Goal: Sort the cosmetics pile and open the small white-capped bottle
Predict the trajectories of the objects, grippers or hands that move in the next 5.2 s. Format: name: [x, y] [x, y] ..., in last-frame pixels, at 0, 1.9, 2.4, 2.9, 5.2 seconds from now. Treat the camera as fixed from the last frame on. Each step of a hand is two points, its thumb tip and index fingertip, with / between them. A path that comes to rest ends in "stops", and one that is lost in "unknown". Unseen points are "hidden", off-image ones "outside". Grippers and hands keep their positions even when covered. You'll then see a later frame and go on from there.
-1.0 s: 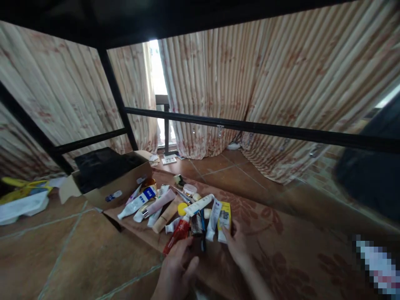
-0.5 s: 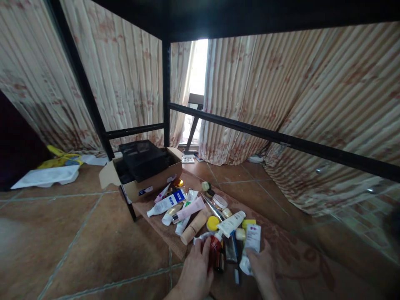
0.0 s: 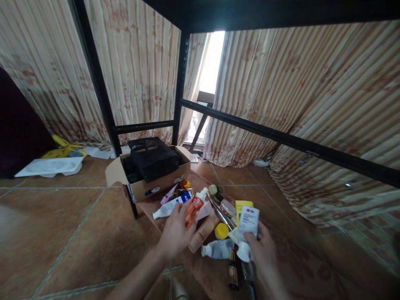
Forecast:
black mesh pouch: [153, 157] hidden [337, 290] outside hidden
white tube with purple logo: [247, 231] [209, 222] stops
yellow tube: [242, 217] [224, 215] stops
right hand: [245, 231]/[251, 219] [287, 275]/[278, 263] [349, 297]/[319, 283] outside/[329, 291] [253, 224]/[251, 222]

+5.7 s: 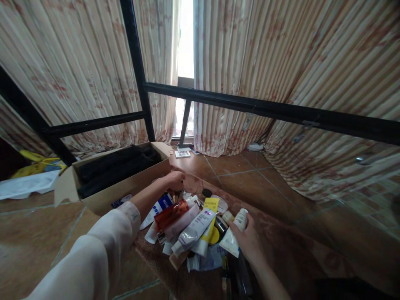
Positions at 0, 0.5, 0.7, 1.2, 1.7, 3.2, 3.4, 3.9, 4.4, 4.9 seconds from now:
small white-capped bottle: [244, 275] [244, 275] [244, 275] [244, 275] [244, 275] [254, 285] [249, 270] outside [282, 293] [304, 299]
long white cream tube: [231, 223] [228, 216] [204, 221] [197, 213] stops
small beige-capped bottle: [227, 217] [227, 217] [227, 217] [257, 278] [250, 250] [253, 256] stops
slim dark bottle with gold band: [226, 279] [226, 279] [226, 279] [226, 279] [227, 279] [223, 269] [226, 265] [230, 286] stops
left hand: [182, 188]/[185, 182] [165, 211]/[167, 198] [162, 227]/[162, 212] [187, 267]/[190, 243] outside/[234, 278] [214, 271]/[214, 257] [213, 273]/[215, 258] outside/[257, 295] [251, 277]/[247, 280] [292, 278]/[294, 289]

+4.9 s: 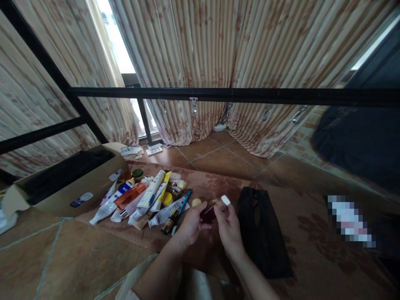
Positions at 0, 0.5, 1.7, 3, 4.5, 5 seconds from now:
small white-capped bottle: [214, 211] [211, 212] [214, 206] [216, 209] [212, 218] [210, 222]
left hand: [208, 202]/[212, 209] [217, 230]/[214, 215] [218, 217]/[214, 199] [211, 206]/[214, 201] [214, 209]/[217, 205] [213, 207]/[217, 205]

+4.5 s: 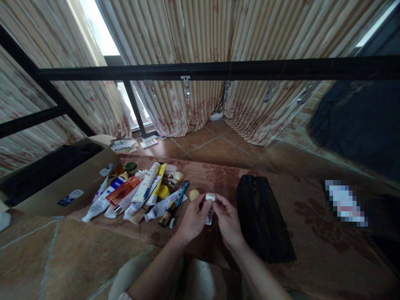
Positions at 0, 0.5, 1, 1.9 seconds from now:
left hand: [211, 201]/[215, 196] [210, 198]/[215, 196] [204, 195]/[209, 194] [201, 192]/[206, 192]
right hand: [212, 202]/[212, 195] [209, 202]/[210, 195] [205, 206]/[204, 196] [202, 218]/[203, 194]

